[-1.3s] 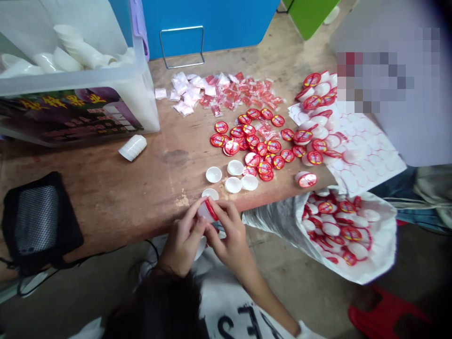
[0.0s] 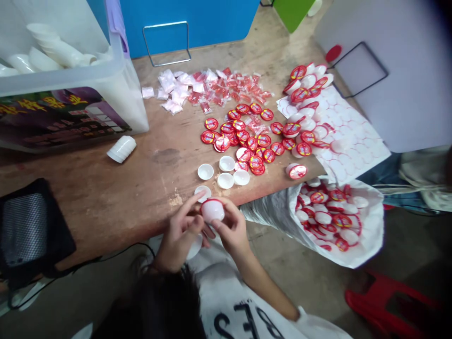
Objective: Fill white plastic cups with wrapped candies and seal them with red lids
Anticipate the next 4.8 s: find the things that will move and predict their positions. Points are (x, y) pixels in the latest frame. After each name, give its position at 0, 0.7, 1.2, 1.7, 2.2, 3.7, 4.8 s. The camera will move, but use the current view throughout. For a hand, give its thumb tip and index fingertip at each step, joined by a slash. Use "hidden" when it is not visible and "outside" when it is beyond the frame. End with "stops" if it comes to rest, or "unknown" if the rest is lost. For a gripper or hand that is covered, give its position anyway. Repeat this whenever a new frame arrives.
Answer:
white plastic cup: (213, 213) (270, 203) (312, 168) (338, 146) stops
red printed lid: (213, 201) (270, 201) hidden hidden hidden hidden hidden
white plastic cup: (194, 247) (187, 234) (183, 226) (183, 204) (168, 224) (157, 208) (161, 212)
red wrapped candy: hidden hidden hidden hidden hidden (181, 129) (158, 213)
white wrapped candy: hidden hidden hidden hidden hidden (179, 121) (163, 210)
left hand: (207, 217)/(204, 195) (192, 206)/(195, 203) (179, 208)/(188, 200) (177, 191)/(179, 195) (170, 203)/(175, 221) (147, 202)/(161, 198) (173, 207)/(168, 197)
right hand: (212, 222)/(209, 206) (284, 164)/(278, 198) unknown

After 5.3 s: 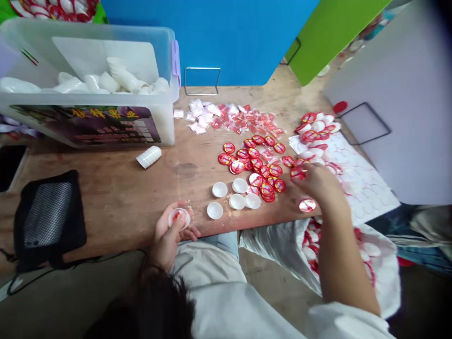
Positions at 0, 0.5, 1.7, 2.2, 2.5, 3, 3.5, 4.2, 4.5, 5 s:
white plastic cup: (179, 219) (197, 227) (210, 228) (211, 227) (211, 225) (216, 226) (214, 232) (334, 202) (342, 199) (353, 194)
red printed lid: hidden (210, 225) (216, 221) (218, 220) (216, 219) (220, 216) (215, 223) (341, 191) hidden hidden
left hand: (190, 213)/(186, 204) (215, 230)/(210, 210) (212, 226)/(215, 221) (219, 232)/(207, 220) (223, 237)/(209, 220) (216, 226)/(214, 216) (213, 224)/(218, 227) (221, 227)/(223, 222) (221, 228)/(220, 220) (224, 228)/(226, 223)

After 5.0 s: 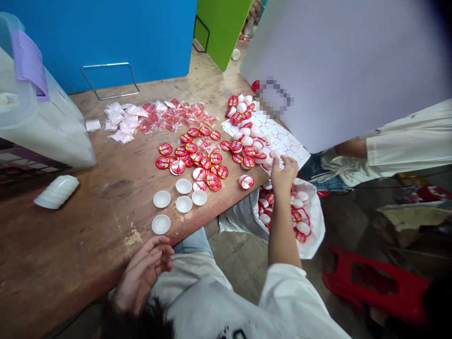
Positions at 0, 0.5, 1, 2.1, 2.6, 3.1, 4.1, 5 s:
white plastic cup: (278, 163) (269, 165) stops
white plastic cup: (161, 224) (161, 224) (161, 224) (161, 224) (160, 226) (125, 226) (122, 237) (135, 248)
red wrapped candy: hidden hidden hidden hidden (163, 127) (153, 152) (119, 232) (137, 251)
white wrapped candy: hidden hidden hidden hidden hidden (119, 133) (117, 238) (133, 247)
red printed lid: hidden hidden hidden hidden hidden hidden (139, 238) (152, 248)
left hand: (165, 250)/(168, 242) (158, 251)/(162, 244) (159, 253)/(162, 245) (153, 238)/(146, 217) (158, 234)/(158, 217) (123, 233)/(121, 216) (116, 241)/(122, 220) (136, 239)/(138, 232)
right hand: (275, 158)/(276, 157) (245, 174)/(245, 168) (236, 155)/(244, 152) (204, 147)/(207, 147) (155, 130)/(161, 135) (115, 135)/(127, 134) (126, 242)/(121, 240) (150, 256)/(141, 231)

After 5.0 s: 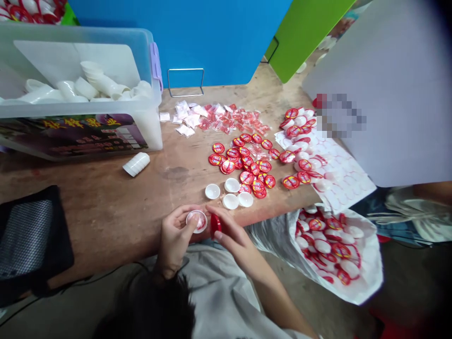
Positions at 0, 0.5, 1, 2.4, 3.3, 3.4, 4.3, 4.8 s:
white plastic cup: (197, 221) (204, 218) (205, 223) (218, 234) hidden hidden (304, 189) (306, 191)
red printed lid: (215, 225) (213, 221) (213, 227) (220, 222) (285, 228) (296, 230) hidden hidden
left hand: (202, 214)/(199, 210) (206, 215)/(203, 201) (208, 219)/(207, 206) (217, 241)/(218, 220) (186, 227)/(191, 224) (185, 227)/(190, 228) (172, 208)/(175, 205) (149, 168)/(134, 154)
right hand: (213, 231)/(206, 209) (208, 232)/(216, 213) (209, 235)/(215, 216) (229, 243)/(211, 227) (302, 191)/(297, 226) (314, 193)/(307, 231) (314, 184)/(315, 187) (276, 155)/(271, 148)

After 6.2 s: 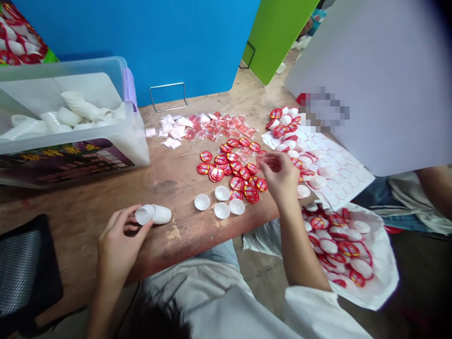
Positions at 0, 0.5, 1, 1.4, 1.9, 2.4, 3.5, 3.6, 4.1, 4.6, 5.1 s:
stack of white cups: (158, 215) (162, 215) (166, 216) stops
white plastic cup: (144, 215) (170, 217) (161, 222) (133, 226) (130, 222) (152, 224) (147, 232) (153, 233) (160, 235) (174, 229) (177, 233)
red wrapped candy: (264, 160) (183, 216) (161, 223) (135, 226) (132, 224) hidden hidden hidden hidden hidden hidden
white wrapped candy: hidden hidden hidden hidden (173, 147) (148, 223) (147, 230) (153, 231) (161, 233) hidden hidden
red printed lid: hidden hidden hidden hidden hidden hidden hidden (225, 174) (207, 179) (179, 234) (183, 233)
left hand: (150, 219)/(143, 208) (174, 221)/(171, 209) (167, 228)/(164, 213) (141, 230)/(134, 226) (134, 230)/(133, 227) (155, 234)/(152, 226) (148, 230)/(144, 221) (154, 231)/(151, 223) (163, 230)/(160, 223) (176, 232)/(174, 216) (177, 235)/(179, 217)
right hand: (259, 163)/(261, 157) (189, 217)/(191, 215) (163, 225)/(164, 224) (177, 147)/(176, 148) (178, 149)/(179, 149) (155, 228)/(151, 227) (233, 182)/(228, 177) (224, 180)/(218, 171) (207, 190)/(200, 173) (184, 247)/(178, 222) (187, 247)/(182, 221)

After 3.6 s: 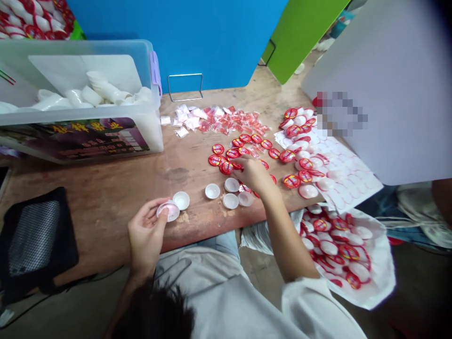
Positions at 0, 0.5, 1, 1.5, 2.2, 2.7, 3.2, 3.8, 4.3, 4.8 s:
white plastic cup: (168, 211) (175, 213) (188, 209) (193, 212) (199, 215) (202, 220) (209, 225) (213, 217) (216, 218) (308, 196)
red printed lid: (237, 166) (222, 166) (195, 212) (199, 212) (205, 218) (210, 218) (217, 219) (213, 210) (216, 210) hidden
left hand: (170, 208)/(166, 201) (179, 208)/(175, 202) (191, 211)/(188, 198) (193, 213)/(194, 198) (201, 218)/(199, 206) (208, 221)/(204, 206) (212, 223)/(213, 213) (206, 213)/(206, 210) (215, 216)/(211, 209) (176, 202)/(166, 183)
right hand: (236, 171)/(230, 163) (221, 177)/(217, 159) (198, 225)/(196, 201) (201, 225)/(200, 199) (208, 231)/(210, 205) (198, 236)/(209, 207) (204, 233)/(208, 210) (208, 227)/(214, 210) (214, 226)/(218, 209) (300, 195)/(308, 190)

